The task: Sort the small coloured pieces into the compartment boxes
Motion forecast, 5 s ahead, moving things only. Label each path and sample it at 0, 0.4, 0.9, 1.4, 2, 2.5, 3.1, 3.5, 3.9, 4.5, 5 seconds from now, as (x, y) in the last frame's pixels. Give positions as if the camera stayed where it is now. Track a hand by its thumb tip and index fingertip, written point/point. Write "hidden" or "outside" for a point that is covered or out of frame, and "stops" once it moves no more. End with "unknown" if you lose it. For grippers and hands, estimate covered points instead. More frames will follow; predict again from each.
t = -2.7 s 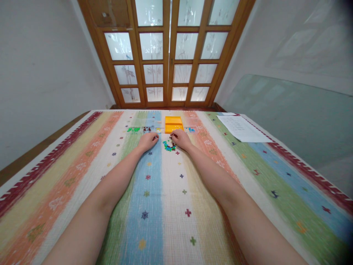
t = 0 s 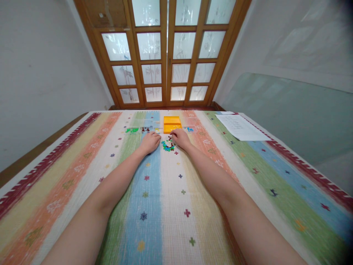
small dark brown bead: (160, 139) (155, 137) (147, 130) (146, 129) hidden hidden hidden hidden hidden hidden hidden
small white bead: hidden hidden hidden hidden hidden hidden hidden (171, 138) (171, 137) (181, 126) hidden
left hand: (161, 141)/(162, 141) (154, 139)/(155, 140) (147, 132)/(148, 132) (145, 131)/(148, 128) (148, 133)/(151, 131) (149, 134)/(152, 132) (149, 134)/(152, 133) stops
right hand: (173, 135)/(170, 136) (173, 135)/(170, 136) (173, 136)/(169, 136) (172, 140)/(169, 141) (171, 142)/(170, 142) (172, 140)/(170, 140) (175, 141)/(171, 140) (173, 141)/(171, 141) (171, 138)/(170, 139) (183, 128)/(180, 126) (170, 140)/(168, 140)

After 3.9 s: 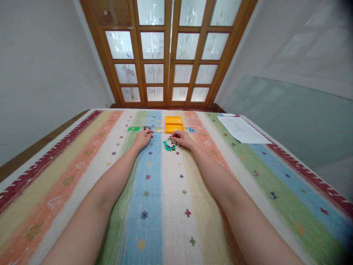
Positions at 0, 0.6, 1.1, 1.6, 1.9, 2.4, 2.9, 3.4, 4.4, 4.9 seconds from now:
small white bead: (172, 137) (183, 126) hidden hidden hidden hidden hidden hidden hidden hidden
small white bead: hidden hidden hidden (169, 139) (175, 131) (180, 127) hidden hidden hidden hidden
left hand: (151, 134)/(154, 133) (152, 135)/(155, 134) (152, 135)/(155, 134) (152, 135)/(156, 134) (152, 135)/(155, 134) (159, 138)/(161, 137) (167, 145)/(170, 144) (166, 145)/(169, 144) (166, 142)/(169, 141) (166, 142)/(169, 140)
right hand: (172, 138)/(172, 139) (185, 129)/(182, 127) (171, 140)/(169, 140) (170, 140)/(169, 140) (176, 133)/(174, 133) (181, 131)/(179, 126) (180, 131)/(178, 129) stops

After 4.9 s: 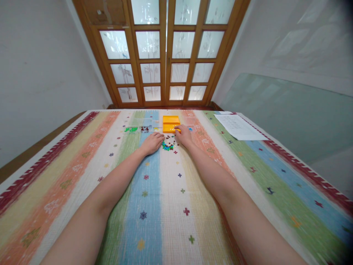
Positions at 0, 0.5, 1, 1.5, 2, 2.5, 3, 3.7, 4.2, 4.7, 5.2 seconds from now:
small green piece: hidden hidden hidden hidden hidden hidden hidden (160, 140) (154, 136) (140, 129) (146, 135)
left hand: (163, 142)/(167, 139) (135, 127)/(138, 125) (132, 127)/(135, 127) (166, 143)/(170, 140) (162, 140)/(166, 138) (144, 129)/(147, 127) (156, 137)/(159, 135) (158, 141)/(161, 141) (154, 136)/(156, 137) (139, 129)/(141, 131) (147, 136)/(147, 136)

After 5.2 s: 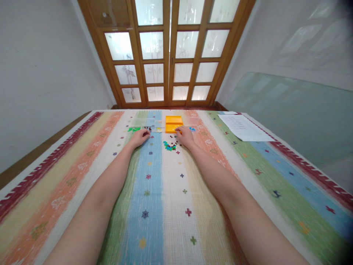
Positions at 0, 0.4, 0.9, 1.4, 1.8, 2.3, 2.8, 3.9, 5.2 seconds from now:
small green piece: (149, 135) (135, 125) (130, 127) hidden hidden hidden hidden hidden hidden
small blue piece: hidden hidden hidden hidden hidden (164, 141) (165, 141) (191, 127) hidden
small green piece: hidden hidden hidden hidden hidden hidden hidden (162, 141) (132, 128)
left hand: (149, 136)/(150, 136) (136, 125)/(136, 125) (128, 127)/(129, 127) (145, 130)/(147, 130) (154, 136)/(156, 136) (154, 136)/(157, 136) (155, 137)/(157, 137) (162, 142)/(163, 142) (133, 127)/(132, 125)
right hand: (178, 132)/(175, 131) (178, 132)/(175, 132) (177, 132)/(175, 132) (168, 141)/(166, 141) (166, 141)/(166, 141) (166, 140)/(165, 141) (166, 140)/(166, 141) (193, 126)/(190, 124) (184, 129)/(180, 129)

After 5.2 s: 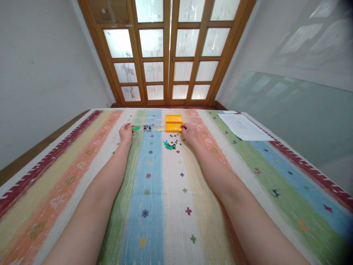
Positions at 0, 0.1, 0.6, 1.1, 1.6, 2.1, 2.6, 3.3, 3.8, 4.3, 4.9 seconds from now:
small white bead: hidden hidden hidden hidden hidden (167, 138) (176, 129) (176, 128) hidden hidden hidden
small white bead: hidden hidden hidden hidden hidden hidden hidden hidden (167, 138) (173, 131) (181, 125)
left hand: (132, 126)/(131, 124) (134, 126)/(133, 124) (154, 134)/(156, 133) (168, 144)/(174, 144) (166, 142)/(170, 139) (162, 139)/(164, 139) stops
right hand: (184, 128)/(180, 128) (181, 130)/(177, 130) (173, 138)/(171, 139) (179, 133)/(175, 133) (174, 135)/(172, 136) (168, 139)/(168, 139) (177, 130)/(176, 130) (178, 130)/(175, 129) (168, 139)/(167, 139) (174, 133)/(172, 132) (182, 127)/(179, 123)

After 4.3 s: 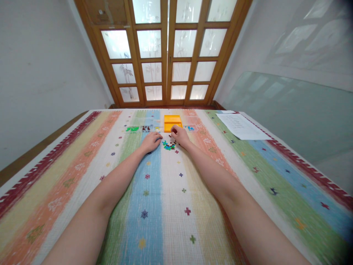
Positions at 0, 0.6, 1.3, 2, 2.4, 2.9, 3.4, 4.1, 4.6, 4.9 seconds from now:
small white bead: (172, 131) (179, 126) hidden hidden hidden hidden hidden hidden hidden hidden
left hand: (160, 140)/(163, 139) (161, 141)/(164, 140) (161, 141)/(164, 140) (161, 141)/(163, 139) (161, 141)/(164, 140) (161, 141)/(164, 139) (161, 141)/(164, 140) (163, 142)/(166, 140) (168, 145)/(173, 143) (168, 144)/(172, 144)
right hand: (173, 133)/(170, 133) (181, 128)/(177, 124) (172, 135)/(172, 136) (175, 136)/(173, 137) (174, 135)/(173, 136) (176, 128)/(174, 128) (180, 126)/(177, 122) (172, 136)/(170, 137) (174, 134)/(171, 134) (174, 134)/(172, 134)

